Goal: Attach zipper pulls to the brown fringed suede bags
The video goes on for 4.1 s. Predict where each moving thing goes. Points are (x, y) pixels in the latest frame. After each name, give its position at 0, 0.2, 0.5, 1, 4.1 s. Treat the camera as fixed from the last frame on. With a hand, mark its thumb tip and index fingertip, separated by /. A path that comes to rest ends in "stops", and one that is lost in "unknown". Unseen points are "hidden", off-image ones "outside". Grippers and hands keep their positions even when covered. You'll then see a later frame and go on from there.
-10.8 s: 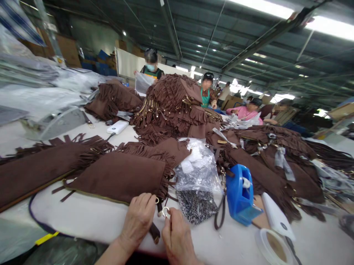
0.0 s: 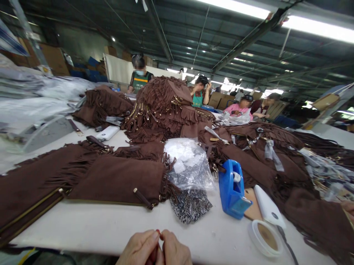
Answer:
brown pull strap with gold clasp: hidden (164, 236) (172, 223) (172, 205) hidden
left hand: (161, 229)/(156, 255) (166, 224)/(160, 246) (160, 208)/(159, 216) (159, 196)/(161, 200) (97, 150)/(100, 150)

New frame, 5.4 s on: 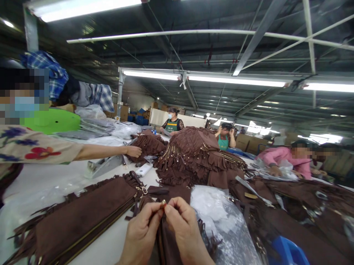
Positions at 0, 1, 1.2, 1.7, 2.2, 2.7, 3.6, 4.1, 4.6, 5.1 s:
brown fringed suede bag: (163, 239) (159, 246) (156, 247) (156, 253) (162, 252) (160, 251) (160, 254) (155, 256) (162, 263) outside
left hand: (163, 212)/(164, 209) (158, 212)/(158, 212) (159, 213)/(157, 215) (160, 221)/(159, 220) (161, 220)/(159, 224) (162, 221)/(160, 227) (160, 224)/(160, 229) (160, 230)/(159, 239) (159, 237)/(164, 238) (161, 241)/(166, 245)
right hand: (167, 206)/(169, 215) (165, 210)/(160, 211) (160, 216)/(157, 217) (161, 220)/(158, 228) (164, 220)/(158, 221) (163, 220)/(158, 222) (163, 223)/(158, 230) (163, 223)/(159, 233) (163, 228)/(158, 233) (163, 237)/(161, 236)

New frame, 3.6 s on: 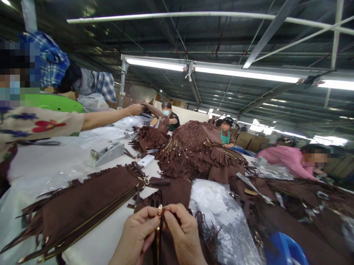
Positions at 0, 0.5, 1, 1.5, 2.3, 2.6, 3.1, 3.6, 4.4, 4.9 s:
brown fringed suede bag: (163, 241) (159, 244) (165, 250) (166, 254) (167, 256) (167, 258) (167, 260) (167, 263) (167, 264) outside
left hand: (164, 214)/(163, 219) (163, 220)/(162, 227) (162, 226)/(166, 227) (164, 230)/(168, 234) (160, 231)/(165, 225) (160, 231)/(165, 225) (159, 233)/(164, 225) (160, 236)/(165, 228) stops
right hand: (166, 213)/(161, 219) (166, 213)/(162, 222) (167, 218)/(161, 222) (167, 226)/(165, 226) (168, 226)/(165, 228) (167, 225)/(164, 230) (167, 226)/(163, 227) (168, 228)/(165, 230) (170, 229)/(167, 235) (172, 232)/(172, 238)

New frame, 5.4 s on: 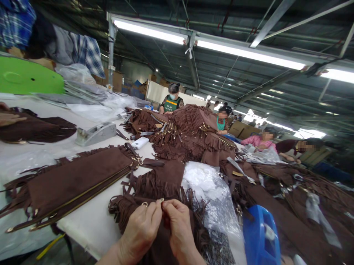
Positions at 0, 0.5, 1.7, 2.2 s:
left hand: (156, 212)/(162, 203) (156, 206)/(160, 209) (154, 204)/(157, 211) (155, 203)/(156, 207)
right hand: (163, 204)/(162, 210) (164, 206)/(165, 211) (161, 204)/(161, 211) (161, 210)/(163, 217)

